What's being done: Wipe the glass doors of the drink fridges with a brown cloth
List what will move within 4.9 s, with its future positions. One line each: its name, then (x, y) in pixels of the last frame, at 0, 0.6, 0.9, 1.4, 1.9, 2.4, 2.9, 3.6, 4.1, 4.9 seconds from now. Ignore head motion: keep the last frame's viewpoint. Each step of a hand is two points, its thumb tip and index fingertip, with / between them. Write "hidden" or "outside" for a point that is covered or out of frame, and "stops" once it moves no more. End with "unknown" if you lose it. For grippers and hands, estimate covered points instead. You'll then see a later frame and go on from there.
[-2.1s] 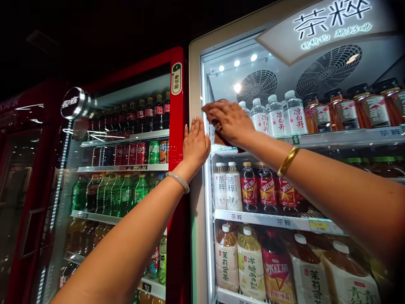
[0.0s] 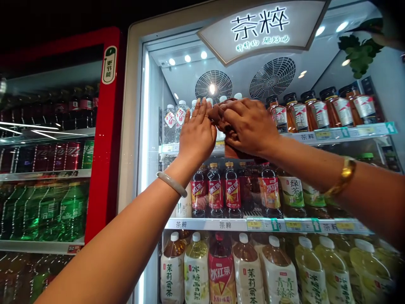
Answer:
brown cloth: (229, 129) (246, 117) (230, 115) (219, 118) (233, 115) (250, 116) (265, 110) (318, 106) (325, 114) (308, 115)
left hand: (212, 123)/(216, 102) (214, 123)/(217, 101) (214, 122)/(216, 101) (213, 122)/(215, 102) (214, 122)/(215, 100) (216, 123)/(219, 96) (240, 116)/(243, 87) (282, 111)/(286, 84) (280, 111)/(282, 87) (282, 111)/(285, 87)
right hand: (225, 129)/(222, 113) (231, 116)/(236, 104) (222, 110)/(224, 98) (214, 110)/(215, 100) (230, 109)/(230, 100) (249, 112)/(245, 101) (264, 104)/(257, 92) (307, 101)/(302, 93) (309, 111)/(308, 101) (307, 107)/(300, 97)

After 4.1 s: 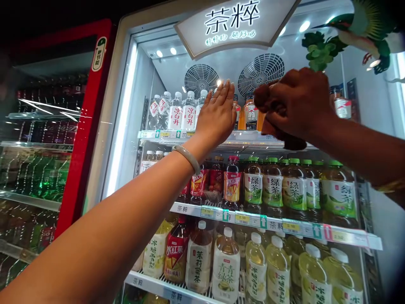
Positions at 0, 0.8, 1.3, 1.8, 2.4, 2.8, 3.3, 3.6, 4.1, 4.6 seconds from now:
brown cloth: (275, 115) (255, 114) (267, 112) (272, 107) (301, 107) (314, 99) (308, 104) (347, 107) (397, 106) (394, 116)
left hand: (232, 108)/(238, 84) (232, 108)/(240, 84) (233, 108)/(241, 83) (256, 101)/(259, 69) (281, 108)/(293, 79) (282, 108)/(292, 80) (291, 102)/(295, 77) (314, 118)/(324, 90) (320, 120)/(330, 94) (320, 124)/(331, 94)
right hand: (258, 110)/(262, 100) (251, 105)/(250, 96) (265, 104)/(262, 93) (273, 99)/(275, 86) (293, 101)/(301, 93) (310, 94)/(318, 83) (308, 101)/(315, 89) (335, 109)/(342, 95) (377, 111)/(383, 100) (375, 124)/(386, 113)

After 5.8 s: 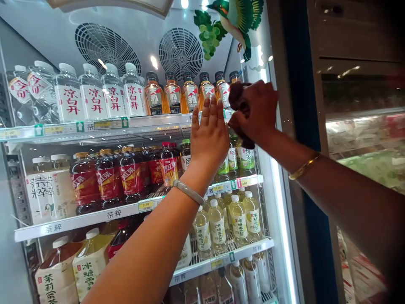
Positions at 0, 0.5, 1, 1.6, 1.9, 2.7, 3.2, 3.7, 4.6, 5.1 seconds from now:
brown cloth: (240, 108) (233, 110) (237, 114) (227, 132) (250, 136) (231, 156) (225, 163) (209, 169) (168, 172) (135, 185)
left hand: (223, 127)/(224, 100) (222, 129)/(223, 105) (219, 133)/(220, 109) (219, 140)/(220, 116) (218, 147)/(218, 122) (214, 162)/(213, 139) (205, 167)/(203, 142) (183, 173)/(182, 147) (148, 182)/(146, 155) (119, 189)/(116, 161)
right hand: (237, 115)/(241, 105) (227, 115)/(235, 105) (230, 121)/(236, 110) (225, 141)/(226, 131) (242, 144)/(245, 136) (229, 162)/(229, 158) (220, 171)/(223, 166) (206, 178)/(206, 173) (166, 180)/(166, 171) (132, 199)/(132, 191)

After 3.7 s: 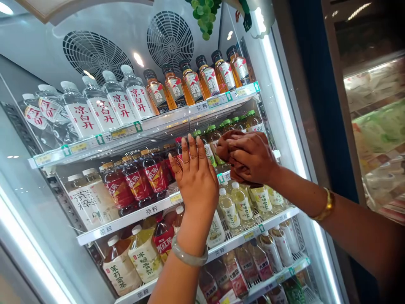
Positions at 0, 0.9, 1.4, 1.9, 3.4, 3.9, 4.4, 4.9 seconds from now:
brown cloth: (230, 152) (194, 162) (168, 180) (140, 184) (41, 254) (90, 295) (112, 303) (124, 303)
left hand: (207, 161)/(201, 137) (178, 175)/(171, 151) (155, 186)/(146, 162) (135, 197)/(121, 173) (46, 267)/(34, 240) (87, 296)/(81, 269) outside/(92, 284) outside/(94, 288)
right hand: (229, 162)/(228, 157) (194, 171)/(192, 162) (169, 192)/(167, 185) (142, 200)/(140, 191) (51, 271)/(37, 266) outside outside outside

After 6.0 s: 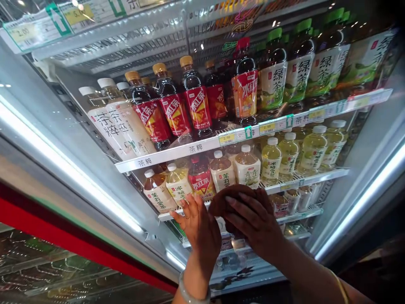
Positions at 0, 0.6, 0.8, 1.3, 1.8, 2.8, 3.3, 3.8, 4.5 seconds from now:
brown cloth: (230, 203) (264, 190) (266, 175) (298, 169) (339, 159) outside (391, 168) (375, 183) (346, 214)
left hand: (206, 214)/(199, 198) (220, 210)/(218, 192) (234, 205)/(235, 186) (254, 198)/(260, 178) (286, 192)/(295, 170) (375, 185)/(380, 161) (370, 197)/(376, 175) (347, 209)/(351, 189) (309, 212)/(309, 197)
right hand: (236, 218)/(225, 212) (260, 206)/(253, 199) (261, 196)/(257, 187) (285, 186)/(292, 178) (324, 177)/(336, 161) (384, 169)/(403, 149) unknown

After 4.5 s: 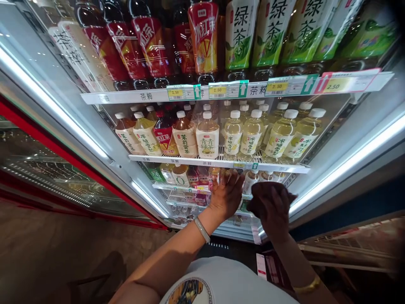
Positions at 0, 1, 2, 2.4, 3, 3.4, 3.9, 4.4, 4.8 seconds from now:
brown cloth: (266, 198) (235, 192) (196, 190) (164, 183) (146, 185) (127, 180) (71, 155) outside outside
left hand: (238, 188)/(243, 175) (215, 187)/(213, 172) (178, 187)/(174, 173) (156, 185)/(151, 171) (133, 184)/(123, 172) (128, 184)/(127, 171) (76, 159)/(55, 142) (32, 132)/(14, 107) (4, 104)/outside
right hand: (260, 200)/(258, 193) (229, 199)/(227, 194) (195, 196)/(187, 187) (163, 191)/(151, 182) (149, 192)/(133, 183) (128, 190)/(119, 181) (77, 166)/(59, 157) outside outside

